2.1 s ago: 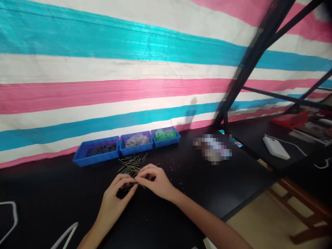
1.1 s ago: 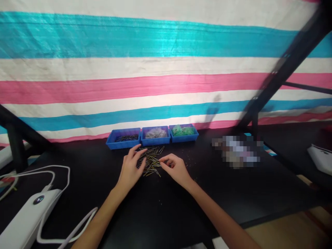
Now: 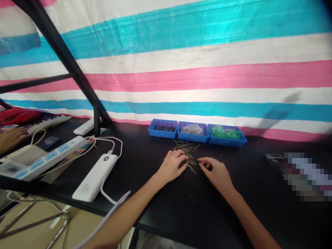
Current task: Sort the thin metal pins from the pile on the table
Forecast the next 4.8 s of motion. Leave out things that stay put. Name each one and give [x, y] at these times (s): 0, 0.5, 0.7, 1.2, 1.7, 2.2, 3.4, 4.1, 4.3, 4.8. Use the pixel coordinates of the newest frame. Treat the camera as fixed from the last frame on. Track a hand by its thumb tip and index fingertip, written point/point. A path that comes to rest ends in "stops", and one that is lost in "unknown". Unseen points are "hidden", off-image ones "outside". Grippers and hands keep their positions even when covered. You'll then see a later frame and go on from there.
thin metal pin: [201, 164] [203, 164] [200, 158] [194, 160] [192, 165] [192, 161] [182, 149] [164, 125] hidden hidden
left hand: [187, 164]/[189, 160] [190, 166]/[191, 162] [192, 168]/[193, 162] [194, 165]/[194, 164] [194, 163]/[194, 162] [192, 162]/[192, 160] [183, 151]/[183, 148] [166, 125]/[161, 120] [173, 136]/[169, 126] [188, 162]/[189, 155]
right hand: [201, 164]/[198, 162] [203, 159]/[199, 157] [202, 158]/[198, 157] [198, 161]/[195, 158] [190, 168]/[192, 172] [195, 163]/[194, 163] [198, 160]/[196, 161] [197, 159]/[196, 161] [195, 163]/[195, 159] [194, 167]/[194, 160]

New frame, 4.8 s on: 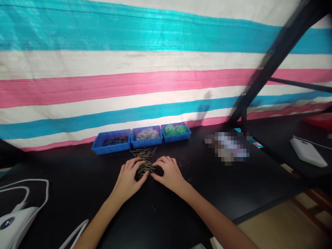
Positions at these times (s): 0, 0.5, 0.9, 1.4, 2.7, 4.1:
thin metal pin: hidden [152, 169] [153, 168] [151, 168] [150, 167] [134, 156]
left hand: [146, 172]/[147, 163] [146, 172]/[149, 165] [142, 168]/[143, 161] [150, 174]/[151, 173] [149, 171]/[149, 169] [134, 157]/[134, 156]
right hand: [153, 175]/[152, 167] [155, 171]/[153, 171] [155, 170]/[154, 170] [153, 166]/[152, 166] [152, 166]/[151, 166] [154, 169]/[153, 164]

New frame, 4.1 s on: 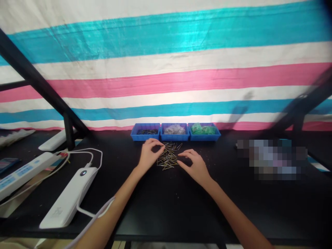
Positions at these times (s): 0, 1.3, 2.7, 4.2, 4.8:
thin metal pin: hidden [174, 161] [177, 162] [194, 167] [180, 160]
left hand: [164, 147]/[164, 146] [170, 161]/[169, 162] [177, 163]/[177, 163] [174, 160]/[172, 158] [180, 164]/[179, 163]
right hand: [180, 161]/[179, 156] [180, 162]/[180, 163] [178, 161]/[177, 161] [236, 144]/[249, 144] [184, 161]/[180, 160]

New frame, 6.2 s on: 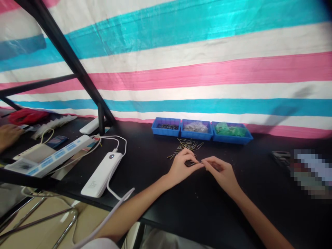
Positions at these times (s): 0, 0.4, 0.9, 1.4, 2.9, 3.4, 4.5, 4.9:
thin metal pin: [202, 163] [200, 165] [197, 159] [198, 166] [167, 125] hidden hidden hidden
left hand: [204, 165]/[199, 165] [204, 172]/[201, 170] [196, 159]/[194, 158] [201, 166]/[200, 164] [168, 125]/[169, 122] [165, 134]/[166, 130] [176, 152]/[177, 148] [184, 158]/[184, 155]
right hand: [203, 163]/[202, 163] [202, 165]/[201, 166] [202, 164]/[199, 162] [197, 169]/[196, 170] [205, 162]/[202, 161] [206, 163]/[203, 161] [202, 169]/[202, 157] [212, 164]/[214, 156]

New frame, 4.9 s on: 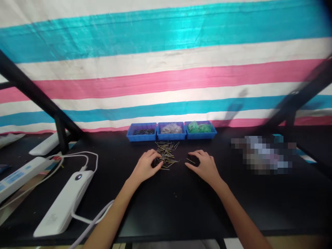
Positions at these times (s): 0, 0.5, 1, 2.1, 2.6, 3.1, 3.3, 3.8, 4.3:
thin metal pin: [190, 160] [185, 158] [176, 166] [176, 168] [178, 166] [175, 165] [167, 156] hidden hidden
left hand: [162, 162]/[162, 159] [161, 159]/[162, 157] [174, 171]/[176, 168] [176, 167]/[174, 168] [178, 172]/[177, 168] [176, 169]/[176, 168] [166, 156]/[166, 156] [161, 146]/[161, 141] [169, 164]/[174, 162]
right hand: [188, 162]/[189, 154] [187, 158]/[187, 160] [177, 166]/[175, 165] [175, 172]/[174, 174] [179, 162]/[178, 164] [176, 164]/[174, 164] [177, 164]/[174, 161] [176, 168]/[174, 162] [185, 159]/[184, 153]

